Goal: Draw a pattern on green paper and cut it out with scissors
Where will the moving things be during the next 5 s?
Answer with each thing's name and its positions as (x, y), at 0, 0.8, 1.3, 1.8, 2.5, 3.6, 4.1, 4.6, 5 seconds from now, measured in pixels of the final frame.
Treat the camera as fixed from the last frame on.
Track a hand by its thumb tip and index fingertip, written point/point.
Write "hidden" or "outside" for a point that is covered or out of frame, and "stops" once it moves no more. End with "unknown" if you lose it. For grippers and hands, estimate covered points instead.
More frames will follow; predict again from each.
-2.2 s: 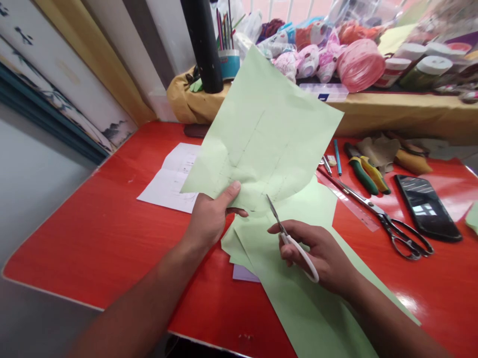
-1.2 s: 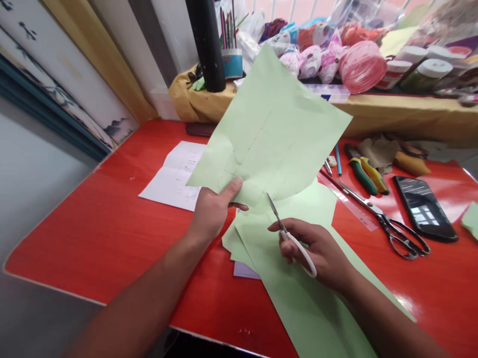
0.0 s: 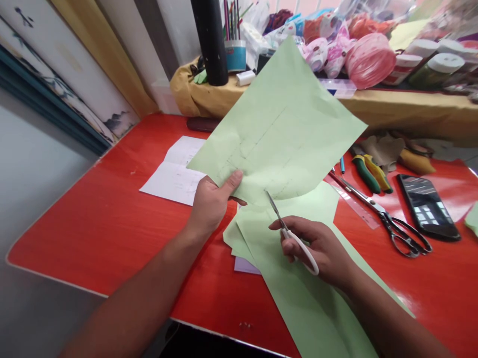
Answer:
left hand: (247, 169)/(246, 175) (247, 169)/(243, 182) (248, 169)/(246, 178) (247, 169)/(245, 185) (247, 170)/(246, 179) (247, 170)/(242, 184) (249, 171)/(239, 194) stops

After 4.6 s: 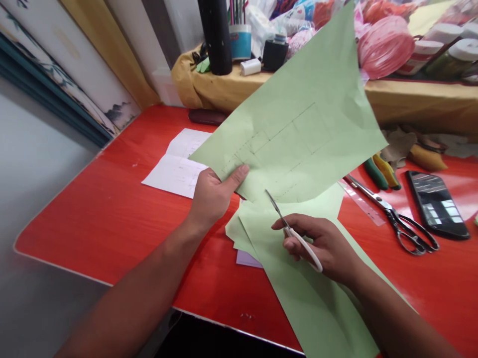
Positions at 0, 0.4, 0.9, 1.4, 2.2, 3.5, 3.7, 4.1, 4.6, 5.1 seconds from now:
green paper sheet with drawn pattern: (297, 122) (296, 123) (297, 123) (297, 123) (272, 100) (306, 152) (306, 154) (279, 174) (227, 113) (232, 106)
white-handled scissors: (290, 232) (290, 231) (290, 231) (290, 231) (288, 235) (351, 211) (355, 210) (344, 219) (351, 195) (321, 209)
left hand: (253, 164)/(243, 186) (253, 163)/(244, 184) (252, 163)/(247, 180) (251, 164)/(250, 176) (234, 153)/(235, 153) (269, 185)/(262, 181) (250, 162)/(257, 166) (255, 189)/(253, 185) (235, 159)/(233, 154) (249, 161)/(243, 155)
right hand: (277, 240)/(274, 234) (276, 240)/(275, 234) (276, 240)/(274, 234) (277, 240)/(275, 234) (275, 244)/(270, 238) (342, 185)/(329, 194) (342, 187)/(333, 195) (324, 200)/(328, 212) (350, 185)/(324, 191) (326, 205)/(296, 207)

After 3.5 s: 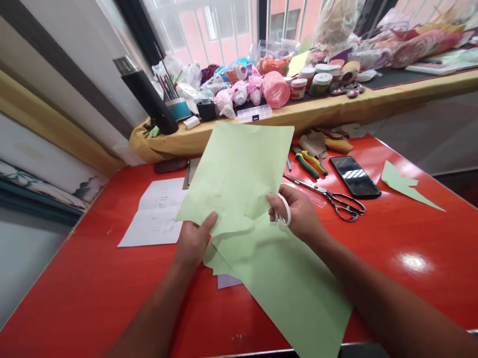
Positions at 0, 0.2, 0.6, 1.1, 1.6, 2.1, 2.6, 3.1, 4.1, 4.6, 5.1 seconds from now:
green paper sheet with drawn pattern: (238, 176) (236, 179) (225, 198) (173, 168) (173, 164) (175, 166) (176, 178) (187, 176) (198, 179) (198, 179) (203, 182)
white-handled scissors: (281, 208) (284, 206) (279, 216) (276, 197) (259, 215) (263, 211) (268, 208) (267, 208) (261, 213) stops
left hand: (218, 210)/(218, 207) (192, 200)/(209, 197) (210, 217)/(214, 212) (190, 198)/(190, 193) (197, 198)/(197, 192) (202, 202)/(196, 193) (202, 199)/(200, 195) (198, 200)/(200, 193) (205, 202)/(206, 195) (205, 202)/(206, 195) (217, 206)/(210, 197)
right hand: (265, 193)/(268, 200) (267, 193)/(270, 199) (260, 207)/(269, 214) (267, 191)/(263, 199) (254, 212)/(247, 219) (260, 207)/(249, 215) (266, 198)/(252, 212) (265, 198)/(252, 213) (255, 210)/(248, 217) (253, 211)/(249, 218) (256, 209)/(255, 220)

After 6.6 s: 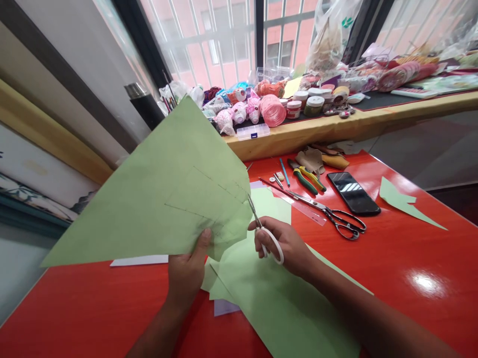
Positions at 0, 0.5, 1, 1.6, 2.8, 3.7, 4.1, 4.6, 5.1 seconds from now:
green paper sheet with drawn pattern: (172, 194) (170, 194) (180, 190) (186, 189) (199, 196) (197, 196) (195, 195) (194, 194) (188, 186)
left hand: (208, 227)/(205, 220) (208, 227)/(204, 220) (208, 225)/(190, 260) (213, 225)/(210, 231) (217, 228)/(211, 216) (221, 233)/(218, 225) (219, 231)/(214, 224) (218, 232)/(212, 224) (211, 228)/(205, 227)

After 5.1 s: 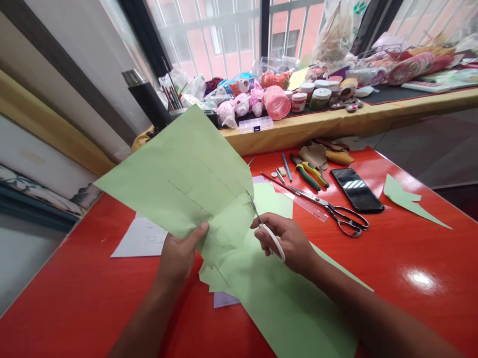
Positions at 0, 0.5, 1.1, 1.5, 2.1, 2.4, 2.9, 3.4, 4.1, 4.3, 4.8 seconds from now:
green paper sheet with drawn pattern: (188, 179) (193, 177) (191, 169) (187, 172) (187, 172) (189, 173) (189, 164) (186, 166) (193, 170) stops
white-handled scissors: (263, 226) (264, 225) (264, 227) (266, 224) (266, 224) (265, 225) (262, 229) (264, 226) (262, 230) (260, 234) (257, 236)
left hand: (211, 222)/(205, 221) (205, 218)/(201, 211) (199, 215)/(200, 207) (210, 221)/(210, 218) (210, 222)/(210, 220) (206, 221)/(204, 215) (196, 212)/(196, 209) (201, 217)/(199, 212) (194, 210)/(194, 208) (190, 208)/(190, 204) (185, 209)/(186, 207)
right hand: (252, 230)/(253, 232) (251, 230)/(253, 232) (253, 228)/(253, 231) (255, 224)/(259, 231) (255, 224)/(258, 231) (255, 225)/(255, 230) (251, 231)/(252, 234) (254, 227)/(253, 230) (249, 234)/(251, 235) (247, 240)/(250, 238) (245, 244)/(248, 241)

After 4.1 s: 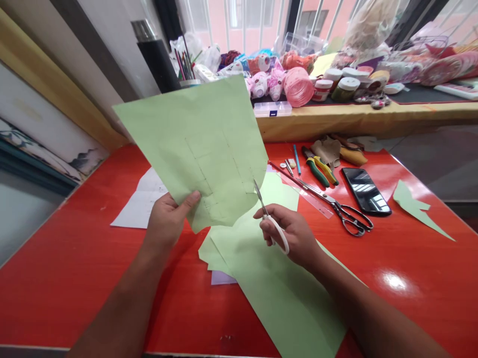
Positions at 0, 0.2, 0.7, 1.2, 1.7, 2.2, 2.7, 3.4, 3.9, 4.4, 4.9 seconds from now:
white-handled scissors: (269, 218) (266, 221) (263, 223) (262, 226) (262, 226) (261, 227) (260, 228) (259, 231) (259, 233) stops
left hand: (200, 189)/(199, 187) (197, 186)/(196, 183) (192, 186)/(191, 185) (189, 187)/(189, 186) (189, 188)/(190, 188) (188, 189)/(188, 187) (187, 190)/(188, 189) (185, 191)/(184, 194) stops
right hand: (257, 220)/(256, 222) (254, 225)/(255, 224) (251, 229)/(252, 227) (249, 232)/(251, 231) (250, 232)/(252, 231) (249, 235)/(251, 233) (248, 236)/(250, 234) (247, 240)/(249, 237) (246, 242)/(249, 239) stops

